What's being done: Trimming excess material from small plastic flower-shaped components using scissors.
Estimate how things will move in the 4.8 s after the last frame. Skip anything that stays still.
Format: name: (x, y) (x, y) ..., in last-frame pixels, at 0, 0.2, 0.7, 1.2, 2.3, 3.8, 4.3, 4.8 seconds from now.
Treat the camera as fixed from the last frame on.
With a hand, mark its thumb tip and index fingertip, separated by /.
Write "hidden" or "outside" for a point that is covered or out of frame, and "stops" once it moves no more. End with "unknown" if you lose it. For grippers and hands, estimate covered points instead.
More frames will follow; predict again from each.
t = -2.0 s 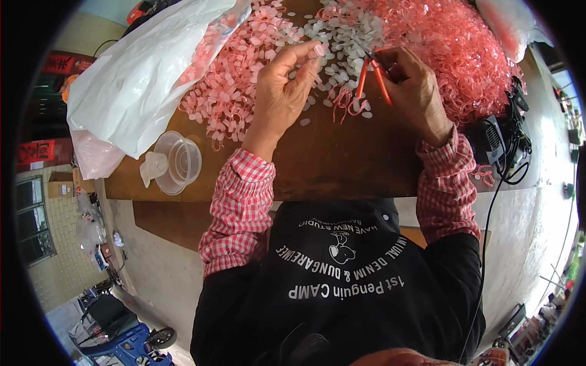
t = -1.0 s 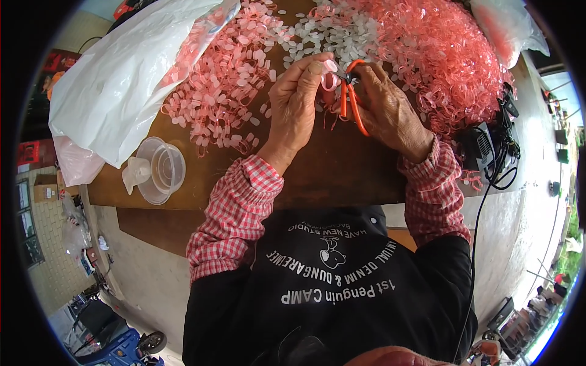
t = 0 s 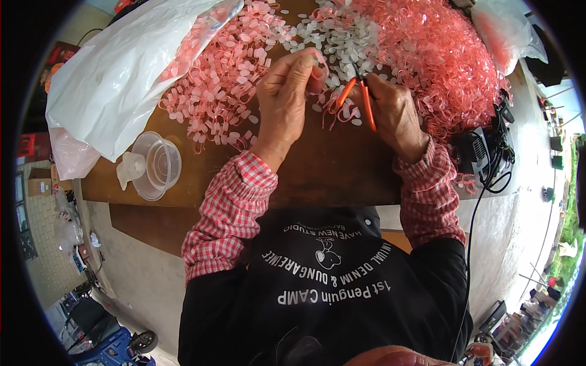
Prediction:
orange-handled scissors: (360, 81) (375, 67) (367, 70) (392, 61) (348, 80) (380, 58) (390, 57) (371, 65)
small pink plastic loop piece with tabs: (320, 64) (339, 71) (345, 83) (336, 68) (332, 69) hidden hidden hidden
left hand: (308, 62)/(317, 57) (334, 75)/(335, 58) (343, 90)/(343, 79) (340, 79)/(339, 77) (334, 78)/(330, 81) (297, 81)/(293, 74) (284, 104)/(284, 91) (304, 78)/(304, 75)
right hand: (350, 95)/(369, 96) (361, 84)/(368, 82) (357, 84)/(360, 72) (371, 71)/(372, 71) (347, 95)/(362, 81) (368, 71)/(372, 63) (387, 66)/(395, 57) (372, 77)/(382, 63)

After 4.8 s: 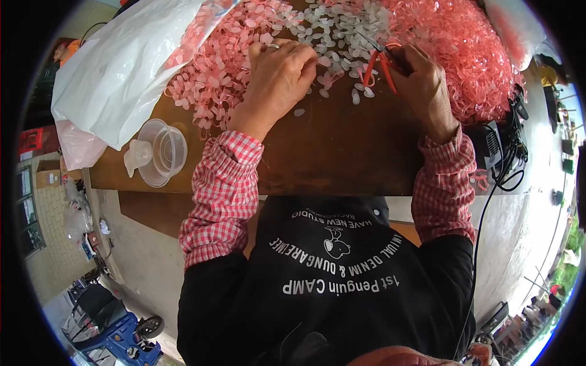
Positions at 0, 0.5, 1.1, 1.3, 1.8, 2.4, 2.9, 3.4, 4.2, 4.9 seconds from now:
orange-handled scissors: (381, 53) (375, 62) (358, 64) (358, 63) (373, 63) (373, 63) (390, 53) (386, 56) (361, 67) (361, 68)
small pink plastic loop piece with tabs: (320, 60) (355, 66) (336, 50) (337, 49) (330, 45) (359, 77) (367, 71) (333, 47) (339, 50) (338, 52)
left hand: (312, 66)/(311, 62) (348, 71)/(354, 67) (326, 53)/(336, 59) (332, 55)/(337, 59) (331, 53)/(335, 55) (357, 84)/(361, 77) (365, 82)/(364, 81) (338, 62)/(333, 59) (344, 66)/(337, 63) (342, 63)/(336, 64)
right hand: (383, 65)/(392, 52) (373, 75)/(376, 58) (360, 83)/(365, 52) (358, 79)/(365, 53) (362, 79)/(372, 73) (369, 75)/(368, 55) (371, 70)/(372, 57) (366, 83)/(376, 57) (353, 92)/(370, 57) (362, 76)/(375, 70)

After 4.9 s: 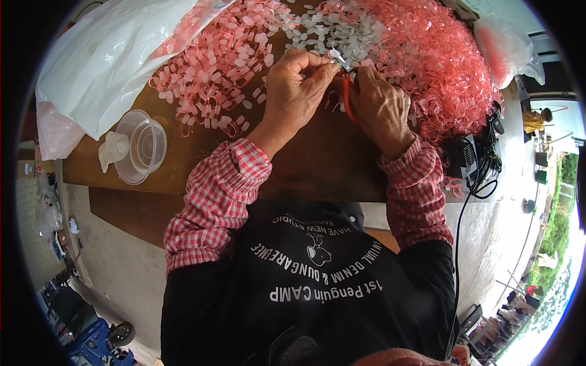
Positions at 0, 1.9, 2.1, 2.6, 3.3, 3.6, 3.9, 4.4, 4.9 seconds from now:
orange-handled scissors: (350, 75) (384, 65) (375, 70) (362, 77) (350, 81) (358, 80) (381, 64) (380, 65) (353, 78)
small pink plastic loop piece with tabs: (333, 57) (346, 74) (343, 70) (328, 56) (334, 64) (326, 60) (344, 74) (344, 63) (337, 62)
left hand: (334, 69)/(328, 69) (340, 79)/(341, 66) (336, 72)/(337, 62) (327, 64)/(324, 52) (335, 71)/(334, 63) (330, 66)/(326, 57) (341, 82)/(340, 65) (346, 75)/(342, 73) (341, 79)/(331, 75)
right hand: (350, 83)/(363, 79) (364, 73)/(361, 73) (347, 86)/(349, 80) (345, 100)/(370, 75) (345, 95)/(364, 87) (351, 93)/(364, 94) (349, 79)/(348, 72) (353, 81)/(367, 68) (342, 101)/(363, 72)

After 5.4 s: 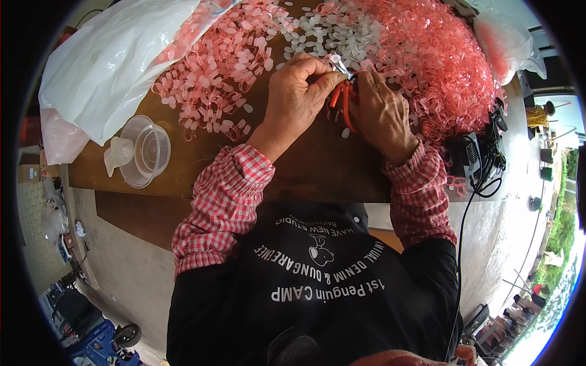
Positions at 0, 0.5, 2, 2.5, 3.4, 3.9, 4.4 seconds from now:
orange-handled scissors: (349, 81) (374, 69) (383, 62) (362, 66) (381, 57) (364, 62) (375, 63)
small pink plastic loop piece with tabs: hidden hidden hidden (310, 59) (343, 62) (343, 70) (351, 80)
left hand: (340, 79)/(331, 78) (329, 72)/(326, 67) (291, 73)/(286, 57) (302, 62)/(295, 59) (341, 67)/(337, 61) (331, 73)/(337, 67) (347, 84)/(345, 82)
right hand: (348, 96)/(362, 82) (358, 81)/(363, 86) (375, 76)/(389, 73) (362, 78)/(370, 71) (376, 68)/(379, 60) (356, 79)/(352, 70) (357, 81)/(361, 69)

